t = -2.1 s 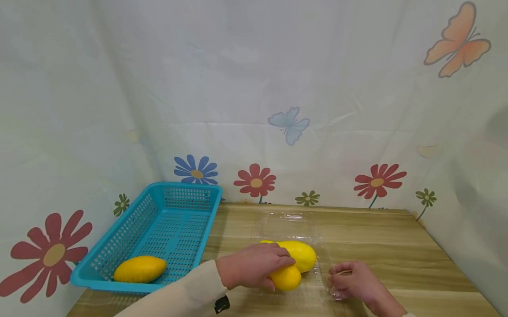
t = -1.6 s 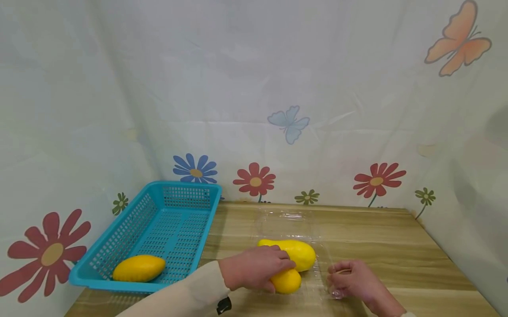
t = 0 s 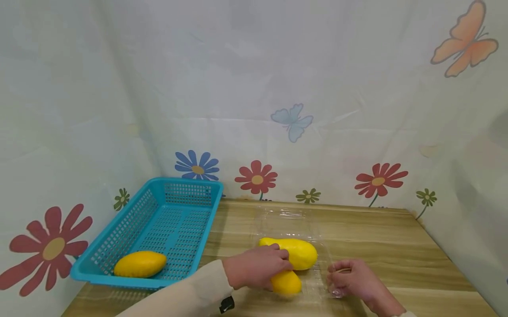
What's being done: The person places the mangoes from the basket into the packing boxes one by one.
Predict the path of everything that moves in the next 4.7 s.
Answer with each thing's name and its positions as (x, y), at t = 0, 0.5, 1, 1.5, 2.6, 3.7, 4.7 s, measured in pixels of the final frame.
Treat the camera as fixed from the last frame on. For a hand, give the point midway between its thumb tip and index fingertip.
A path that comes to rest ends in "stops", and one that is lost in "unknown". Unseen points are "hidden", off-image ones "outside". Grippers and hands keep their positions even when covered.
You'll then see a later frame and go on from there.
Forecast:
left hand: (279, 279) (280, 279) (276, 276) (262, 259) (221, 234) (174, 245) (157, 253)

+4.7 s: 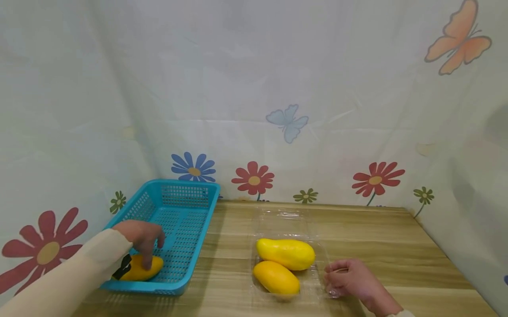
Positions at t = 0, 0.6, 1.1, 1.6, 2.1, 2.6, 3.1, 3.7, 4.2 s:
orange-yellow mango: (139, 268) (140, 268) (140, 268) (140, 268) (141, 268) (148, 257) (153, 247) (159, 243) (170, 234)
left hand: (153, 255) (144, 260) (144, 262) (142, 262) (145, 262) (150, 254) (160, 244) (165, 242) (175, 235)

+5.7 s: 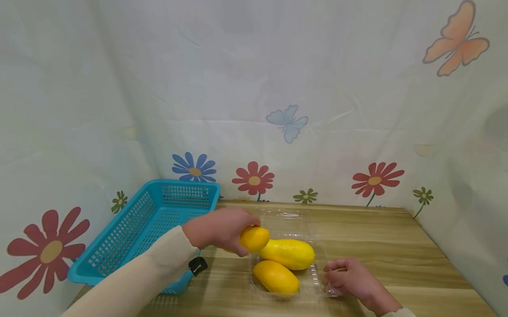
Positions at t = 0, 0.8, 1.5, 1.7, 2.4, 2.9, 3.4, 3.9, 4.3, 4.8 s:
orange-yellow mango: (248, 240) (277, 246) (297, 259) (303, 261) (315, 266) (321, 269) (321, 270) (318, 273) (315, 275) (311, 276)
left hand: (249, 240) (277, 246) (294, 260) (299, 263) (311, 270) (316, 275) (316, 276) (312, 280) (308, 278) (292, 253)

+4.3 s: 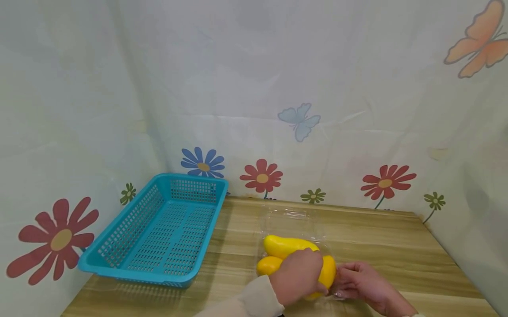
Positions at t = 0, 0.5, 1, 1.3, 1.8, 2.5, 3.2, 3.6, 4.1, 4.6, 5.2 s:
clear plastic clamshell box: (298, 259) (298, 259) (297, 259) (296, 260) (296, 260) (296, 260) (296, 260) (295, 259) (296, 257) (296, 252) (296, 249)
left hand: (315, 279) (299, 253) (275, 232) (267, 228) (259, 227) (254, 223) (257, 226) (257, 226) (258, 224) stops
right hand: (323, 271) (323, 271) (327, 269) (328, 264) (329, 253) (326, 237) (317, 237) (315, 237) (315, 235) (315, 231) (316, 228)

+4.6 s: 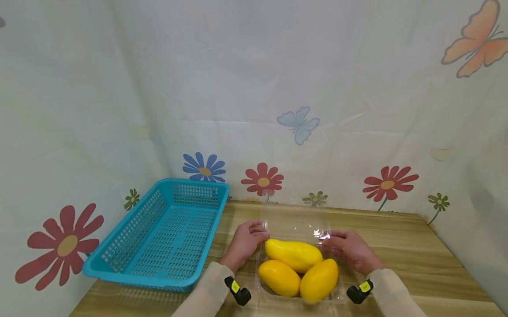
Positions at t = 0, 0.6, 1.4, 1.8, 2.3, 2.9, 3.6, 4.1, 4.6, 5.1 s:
clear plastic clamshell box: (298, 255) (298, 252) (298, 252) (298, 254) (299, 258) (299, 264) (299, 270) stops
left hand: (261, 226) (260, 224) (258, 224) (258, 225) (258, 228) (256, 231) (256, 234) (253, 234) (253, 247) (253, 263)
right hand: (317, 234) (318, 230) (319, 230) (320, 231) (321, 232) (322, 232) (322, 238) (325, 235) (328, 245) (332, 260)

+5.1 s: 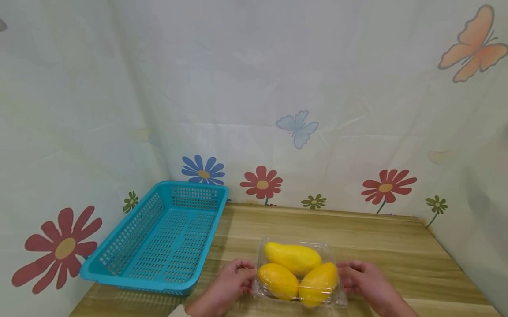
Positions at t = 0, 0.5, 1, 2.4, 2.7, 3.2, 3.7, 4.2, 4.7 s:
left hand: (252, 266) (254, 276) (254, 281) stops
right hand: (331, 263) (332, 276) (334, 282) (333, 292) (333, 292) (333, 293) (334, 293) stops

